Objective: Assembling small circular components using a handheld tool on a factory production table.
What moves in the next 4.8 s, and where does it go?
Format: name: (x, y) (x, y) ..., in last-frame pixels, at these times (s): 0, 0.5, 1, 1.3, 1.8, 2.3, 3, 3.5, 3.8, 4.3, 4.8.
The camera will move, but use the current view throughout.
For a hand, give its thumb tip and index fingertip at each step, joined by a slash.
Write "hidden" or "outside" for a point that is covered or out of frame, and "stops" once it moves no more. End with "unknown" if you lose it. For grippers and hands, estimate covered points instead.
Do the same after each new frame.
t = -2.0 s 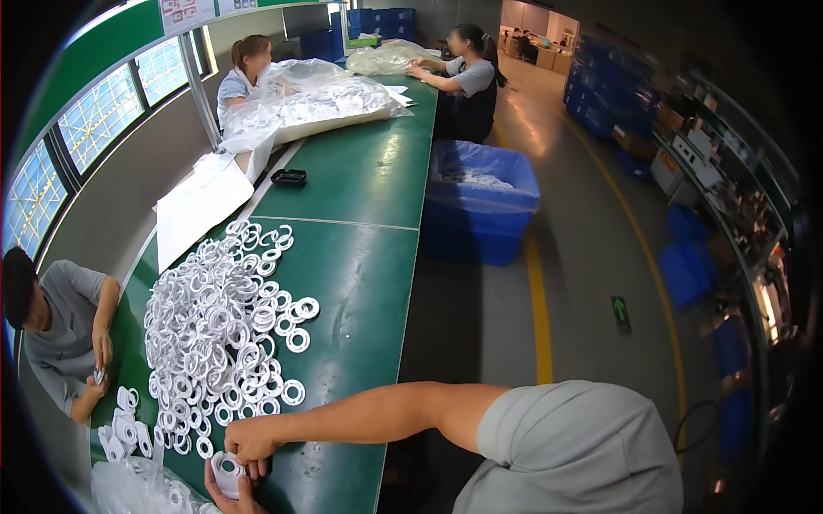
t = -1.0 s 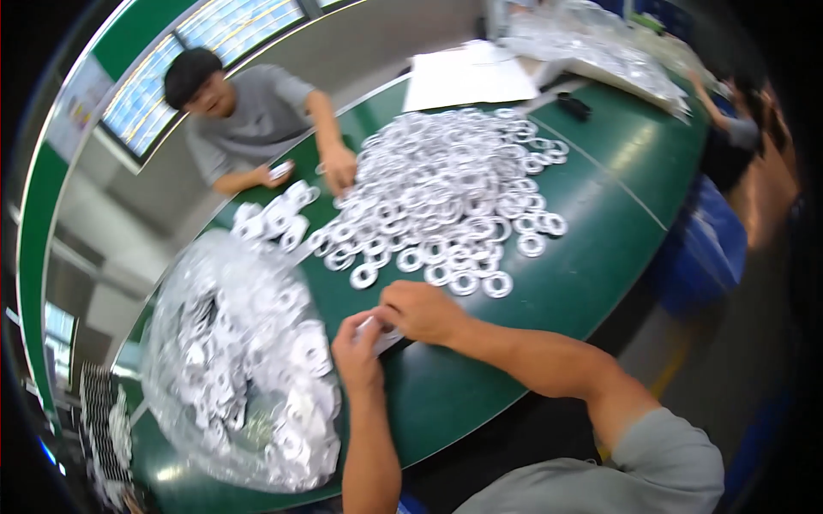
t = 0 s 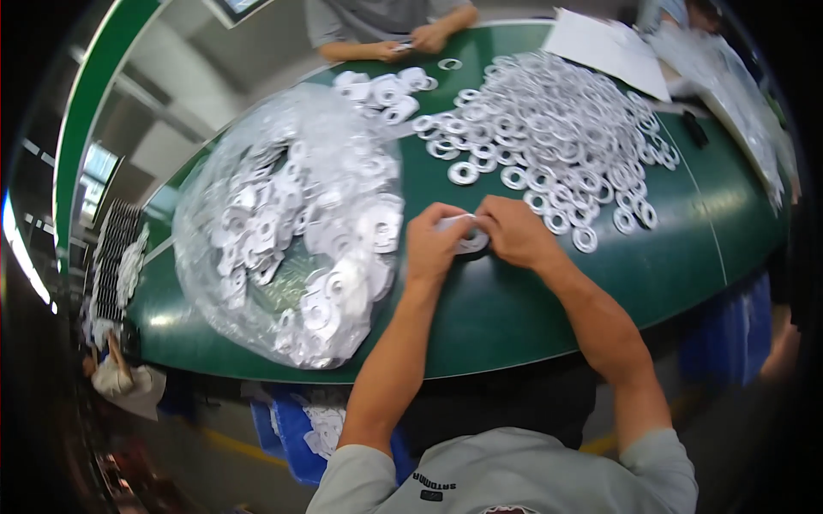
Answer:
white plastic plate with hole: (465, 235) (466, 232) (473, 252) (465, 258) (362, 400) hidden hidden hidden hidden hidden hidden
white plastic plate with hole: hidden hidden hidden hidden hidden hidden hidden hidden (271, 216) (462, 222) (440, 227)
left hand: (474, 220)/(470, 216) (466, 222)/(465, 214) (478, 236)/(475, 231) (474, 242)/(469, 239) (366, 392)/(368, 376) (280, 254)/(272, 236) (283, 198)/(281, 190) (279, 224)/(271, 223) (265, 217)/(260, 222) (460, 240)/(440, 200) (447, 235)/(440, 211)
right hand: (482, 219)/(485, 217) (492, 233)/(494, 228) (492, 238)/(498, 239) (490, 247)/(501, 245) (507, 202)/(512, 215) (518, 188)/(521, 203) (528, 201)/(531, 211) (523, 186)/(527, 199) (528, 183)/(531, 198) (649, 228)/(641, 237) (589, 243)/(602, 234)

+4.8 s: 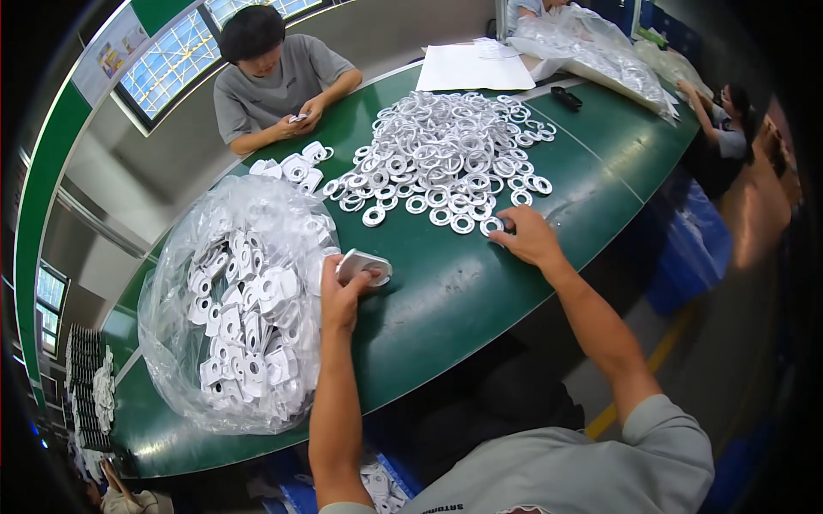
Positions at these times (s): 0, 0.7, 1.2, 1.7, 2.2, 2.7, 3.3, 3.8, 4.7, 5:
white plastic plate with hole: (364, 269) (412, 231) (399, 248) (354, 246) (361, 246) (365, 246) (375, 242) (384, 246) (390, 250) (391, 244)
wide white plastic ring: (492, 227) (418, 214) (400, 235) (346, 236) (354, 236) (358, 237) (369, 230) (377, 234) (386, 236) (388, 232)
thin white plastic ring: hidden hidden hidden hidden hidden (444, 143) (418, 155) (392, 222) (386, 237) (389, 233)
left hand: (372, 273)/(359, 256) (409, 237)/(402, 228) (392, 243)/(393, 239) (347, 246)/(343, 243) (354, 243)/(350, 241) (358, 243)/(354, 242) (367, 239)/(366, 232) (367, 240)/(378, 237) (376, 241)/(385, 238) (380, 240)/(383, 233)
right hand: (496, 232)/(505, 220) (427, 207)/(433, 202) (403, 225)/(402, 214) (400, 187)/(401, 184) (442, 156)/(445, 147) (439, 145)/(442, 141) (412, 156)/(416, 157) (402, 219)/(403, 215) (393, 242)/(403, 240) (392, 248)/(404, 236)

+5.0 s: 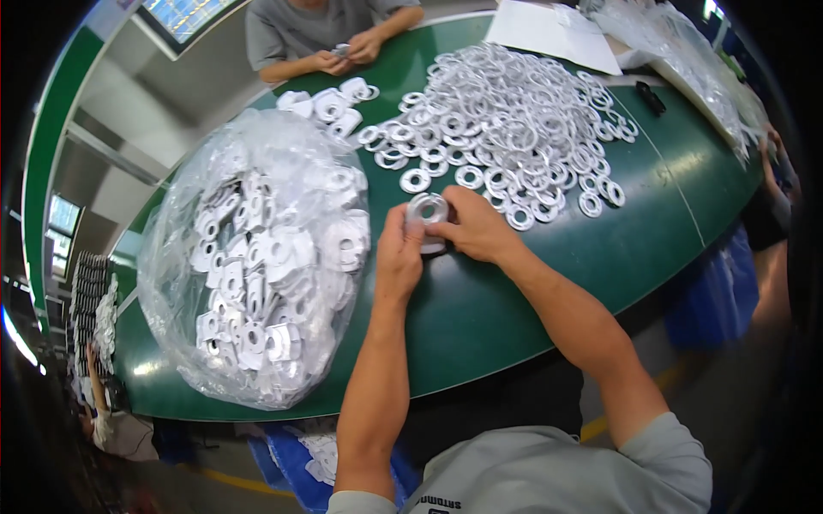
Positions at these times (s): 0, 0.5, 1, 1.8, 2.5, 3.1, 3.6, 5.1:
white plastic plate with hole: (428, 221) (420, 228) (428, 232) (424, 237) (342, 434) hidden hidden hidden
white plastic plate with hole: hidden hidden hidden hidden hidden (206, 338) (420, 226) (417, 228)
wide white plastic ring: (428, 209) (422, 218) (431, 224) (428, 228) (346, 431) hidden hidden hidden
thin white plastic ring: (428, 208) (422, 218) (431, 224) (428, 228) (346, 431) hidden hidden hidden
wide white plastic ring: (469, 177) (469, 177) (469, 177) (469, 177) (469, 177) (469, 177) (466, 180) (414, 216)
left hand: (417, 216)/(421, 206) (405, 214)/(411, 197) (414, 215)/(422, 203) (414, 217)/(418, 217) (332, 410)/(332, 396) (225, 341)/(196, 318) (386, 209)/(413, 199) (407, 215)/(419, 212)
right hand: (429, 227)/(445, 214) (444, 218)/(440, 222) (446, 222)/(447, 225) (432, 213)/(429, 209) (455, 175)/(454, 195) (501, 137)/(498, 156) (469, 189)/(475, 180) (535, 125)/(539, 120)

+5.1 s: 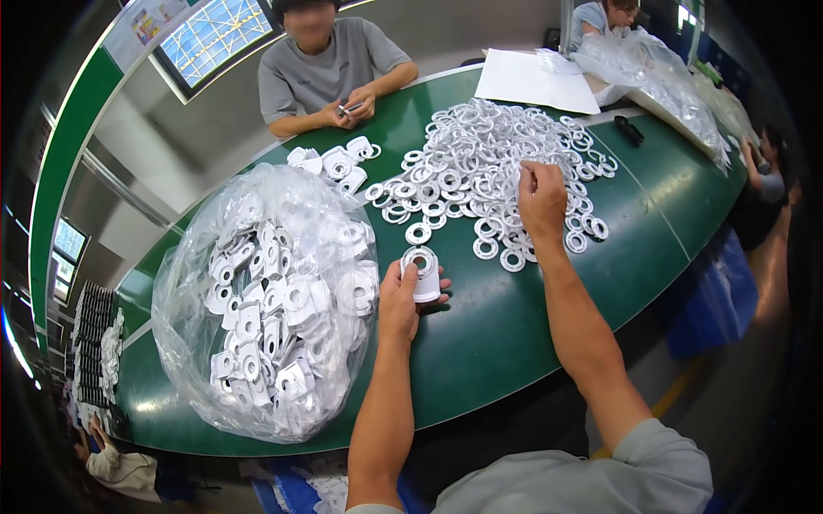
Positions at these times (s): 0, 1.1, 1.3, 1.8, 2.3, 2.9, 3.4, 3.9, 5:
wide white plastic ring: (419, 262) (421, 257) (424, 261) (428, 261) (430, 260) (427, 273) (427, 263) (422, 282) hidden
thin white plastic ring: (526, 173) (446, 232) (427, 255) (430, 258) (432, 258) (429, 272) (429, 262) (428, 280) hidden
left hand: (413, 262)/(423, 259) (404, 258)/(421, 253) (403, 257)/(425, 250) (413, 259)/(430, 253) (423, 262)/(427, 245) (413, 262)/(425, 253) (427, 274)/(424, 258) (424, 271)/(425, 274) (232, 366)/(219, 351)
right hand: (523, 173)/(526, 169) (458, 227)/(456, 228) (442, 245)/(443, 247) (439, 253)/(446, 251) (432, 273)/(444, 255) (445, 266)/(445, 272) (444, 263)/(427, 240) (433, 261)/(440, 264) (470, 213)/(471, 230)

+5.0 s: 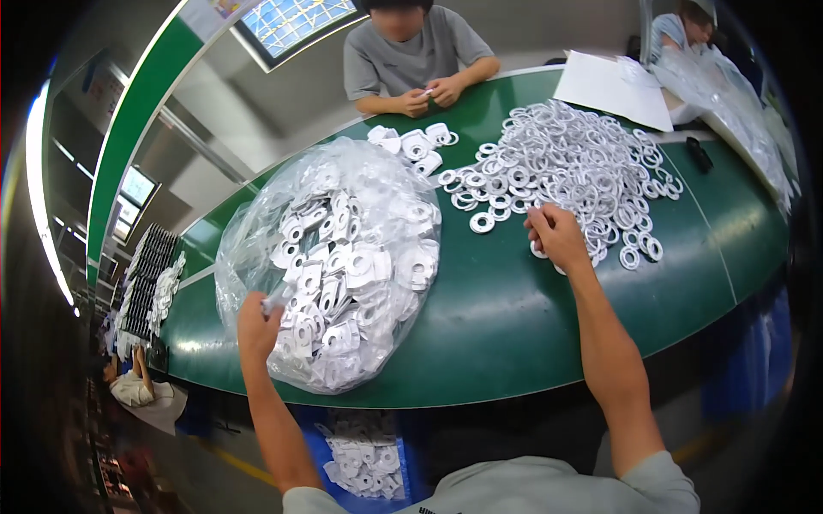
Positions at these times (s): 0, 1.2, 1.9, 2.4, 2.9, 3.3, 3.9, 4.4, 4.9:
white plastic plate with hole: (273, 303) (484, 267) (482, 267) (473, 260) (476, 261) (475, 262) (460, 255) (463, 254) (492, 283)
wide white plastic ring: hidden (487, 250) (477, 252) (470, 249) (475, 250) (473, 251) (454, 244) (457, 243) (495, 274)
thin white plastic ring: hidden hidden hidden hidden hidden (549, 205) (484, 251) (504, 238) (508, 279)
left hand: (285, 316)/(276, 301) (485, 280)/(482, 241) (481, 266)/(481, 239) (460, 248)/(472, 245) (465, 249)/(476, 247) (465, 251)/(474, 249) (447, 247)/(456, 241) (452, 246)/(463, 242) (488, 269)/(497, 271)
right hand: (531, 211)/(530, 228) (499, 262)/(502, 255) (490, 262)/(488, 253) (521, 245)/(525, 238) (508, 236)/(518, 231) (544, 200)/(543, 199) (493, 257)/(490, 244) (507, 238)/(508, 233) (506, 263)/(504, 263)

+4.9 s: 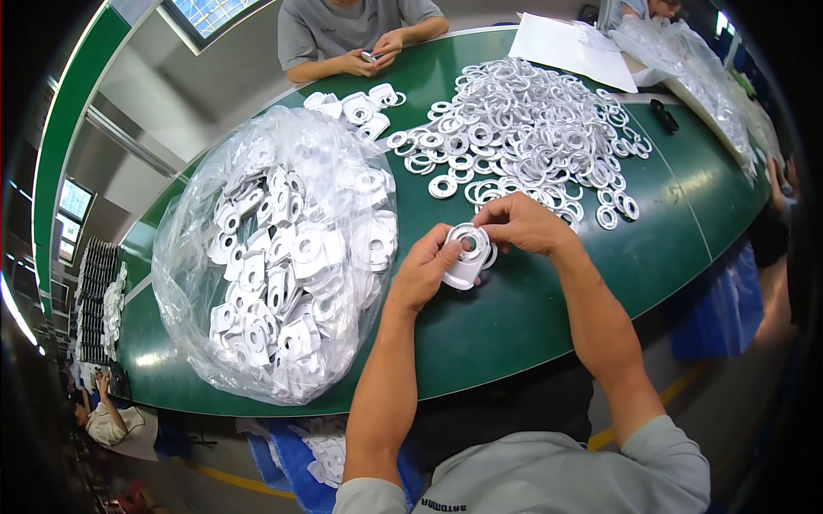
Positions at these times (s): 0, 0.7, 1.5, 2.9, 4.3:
white plastic plate with hole: (464, 256) (455, 235) (460, 234) (437, 242) hidden
wide white plastic ring: (467, 244) (452, 223) (459, 225) (444, 231) hidden
thin white plastic ring: (481, 249) (455, 219) (459, 223) (444, 231) hidden
left hand: (460, 240)/(468, 241) (428, 217)/(452, 214) (451, 230)/(454, 212) (443, 238)/(438, 224) (240, 347)/(230, 326)
right hand: (478, 231)/(474, 231) (470, 211)/(477, 219) (456, 245)/(472, 235) (464, 235)/(442, 211) (522, 155)/(516, 171)

